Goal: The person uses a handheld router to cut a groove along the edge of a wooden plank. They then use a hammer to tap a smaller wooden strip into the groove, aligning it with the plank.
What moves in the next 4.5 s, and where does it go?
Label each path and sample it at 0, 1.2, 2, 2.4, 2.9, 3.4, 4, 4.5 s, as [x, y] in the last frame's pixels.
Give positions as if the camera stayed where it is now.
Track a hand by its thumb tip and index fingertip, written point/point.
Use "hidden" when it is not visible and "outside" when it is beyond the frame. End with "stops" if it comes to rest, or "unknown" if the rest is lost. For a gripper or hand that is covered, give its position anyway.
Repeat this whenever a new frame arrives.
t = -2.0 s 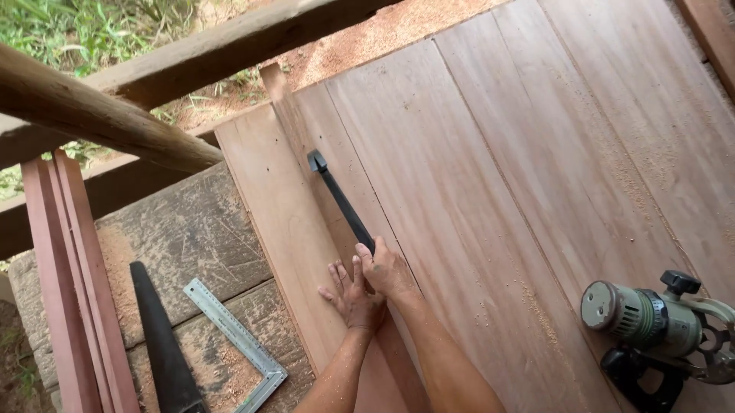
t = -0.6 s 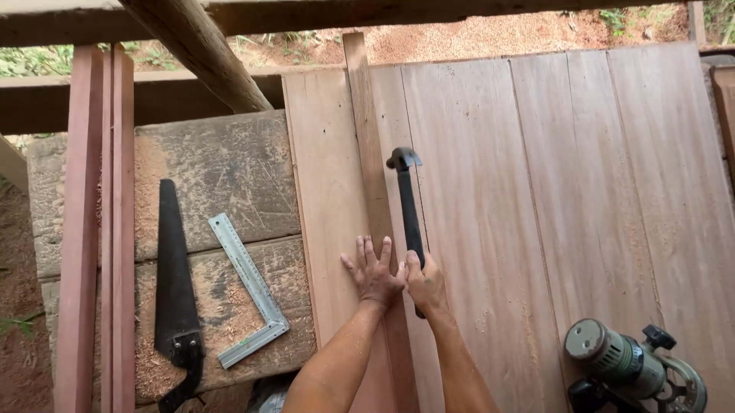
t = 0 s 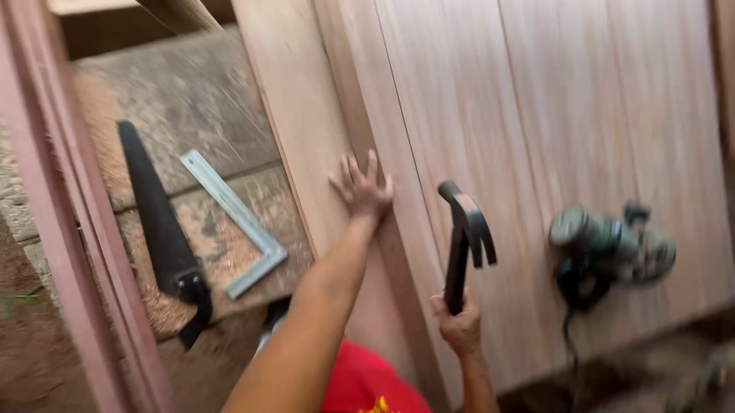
black claw hammer: [462, 243] outside outside outside outside outside stops
left hand: [390, 181]/[369, 156] [435, 356]/[454, 348] stops
right hand: [435, 298]/[443, 295] outside outside outside outside outside stops

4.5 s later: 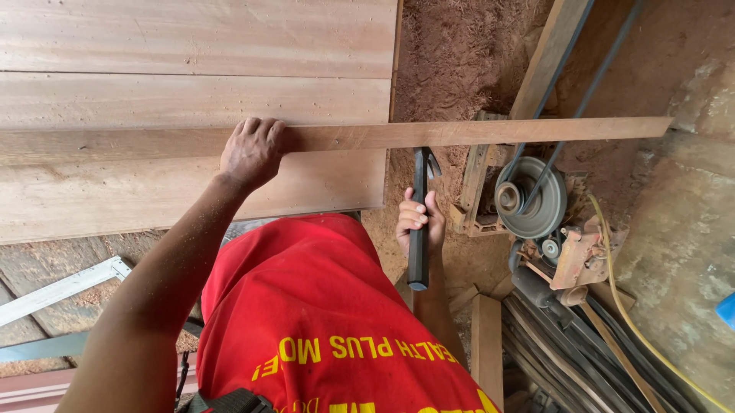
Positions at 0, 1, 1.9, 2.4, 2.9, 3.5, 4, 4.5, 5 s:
black claw hammer: [419, 208] [366, 194] [127, 205] [121, 177] [177, 186] [366, 228] [414, 222] [417, 220] [421, 211]
left hand: [283, 149]/[280, 124] outside outside outside outside [12, 138]/outside [304, 111]/[286, 84] [328, 158]/[316, 109] [328, 152]/[318, 113]
right hand: [435, 192]/[412, 190] [371, 228]/[381, 218] [150, 205]/[156, 182] [149, 197]/[160, 178] [204, 203]/[215, 183] [377, 250]/[382, 247] [406, 232]/[405, 236] [417, 224]/[413, 225] [427, 187]/[421, 193]

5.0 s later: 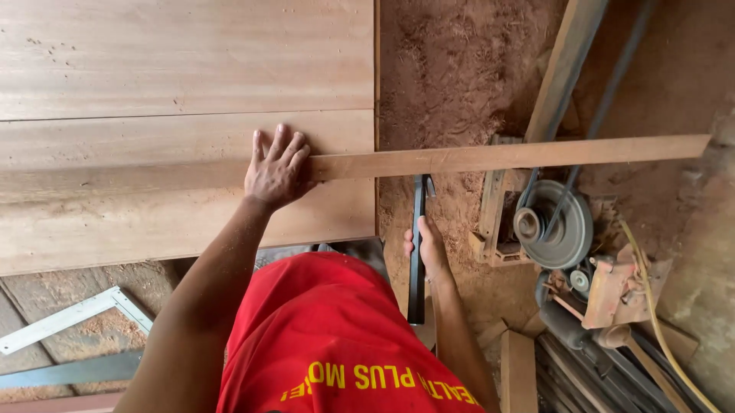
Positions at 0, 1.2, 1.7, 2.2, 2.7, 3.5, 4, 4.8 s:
black claw hammer: [418, 235] [364, 234] [356, 197] [346, 231] [362, 222] [363, 201] [445, 131] [433, 116]
left hand: [318, 177]/[306, 138] [277, 132]/[259, 104] [275, 128]/[255, 99] [275, 136]/[257, 105] [273, 133]/[257, 102] [276, 127]/[255, 95] [272, 121]/[245, 97] [267, 123]/[249, 99]
right hand: [423, 209]/[417, 216] [373, 242]/[375, 235] [367, 219]/[371, 218] [361, 243]/[369, 232] [368, 234]/[373, 228] [368, 222]/[372, 221] [442, 162]/[447, 151] [446, 144]/[440, 113]

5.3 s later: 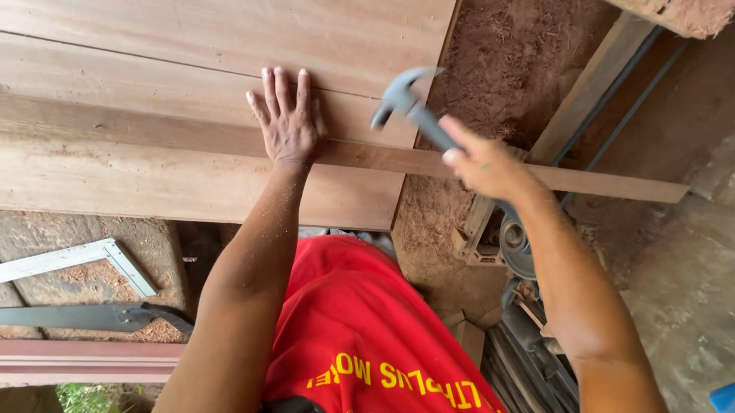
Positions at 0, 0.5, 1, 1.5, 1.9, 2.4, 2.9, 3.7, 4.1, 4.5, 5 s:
black claw hammer: [436, 133] [410, 134] [397, 170] [249, 138] [81, 101] outside [303, 205] [292, 273] [10, 379] [15, 343] [63, 324]
left hand: [313, 102]/[300, 69] [315, 101]/[301, 65] [311, 113]/[286, 75] outside outside outside outside [378, 292]/[380, 268] [156, 300]/[153, 296] [105, 288]/[115, 300] [253, 231]/[215, 209]
right hand: [458, 155]/[455, 115] [432, 158]/[423, 120] [415, 193]/[418, 162] unknown

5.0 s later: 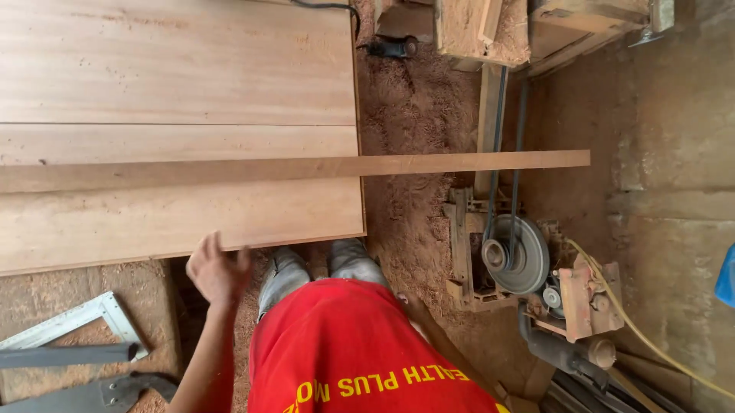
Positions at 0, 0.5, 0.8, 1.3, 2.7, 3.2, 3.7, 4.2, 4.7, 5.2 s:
green handheld router: outside outside outside outside outside outside outside [281, 53] [305, 108] [349, 102]
left hand: [245, 247]/[210, 232] [317, 220]/[259, 199] [312, 216]/[251, 200] [320, 217]/[257, 203] unknown
right hand: [396, 291]/[395, 291] [456, 271]/[455, 272] [474, 273]/[470, 276] [464, 240]/[459, 238] [283, 5]/outside [250, 1]/outside outside [333, 88]/[310, 71] [353, 122]/[342, 109] [404, 131]/[387, 114]

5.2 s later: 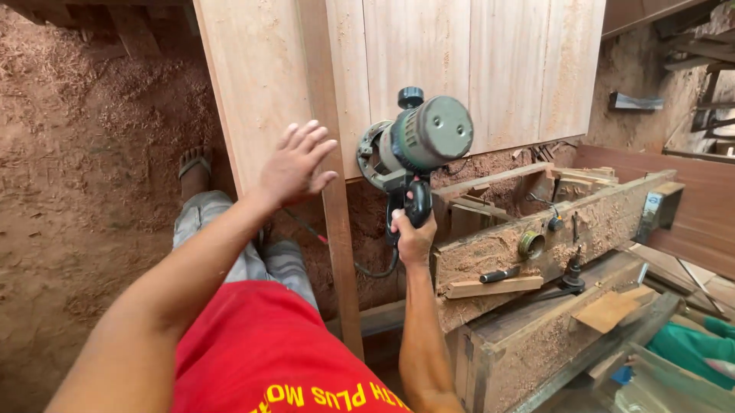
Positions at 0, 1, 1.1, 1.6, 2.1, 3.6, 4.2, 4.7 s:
left hand: [334, 171]/[331, 136] [369, 160]/[363, 151] [370, 160]/[361, 153] [370, 160]/[361, 151] [372, 160]/[359, 149] [366, 148]/[362, 148] stops
right hand: [397, 212]/[410, 190] [407, 208]/[410, 198] [406, 209]/[408, 199] [412, 204]/[415, 198] [409, 206]/[411, 199] stops

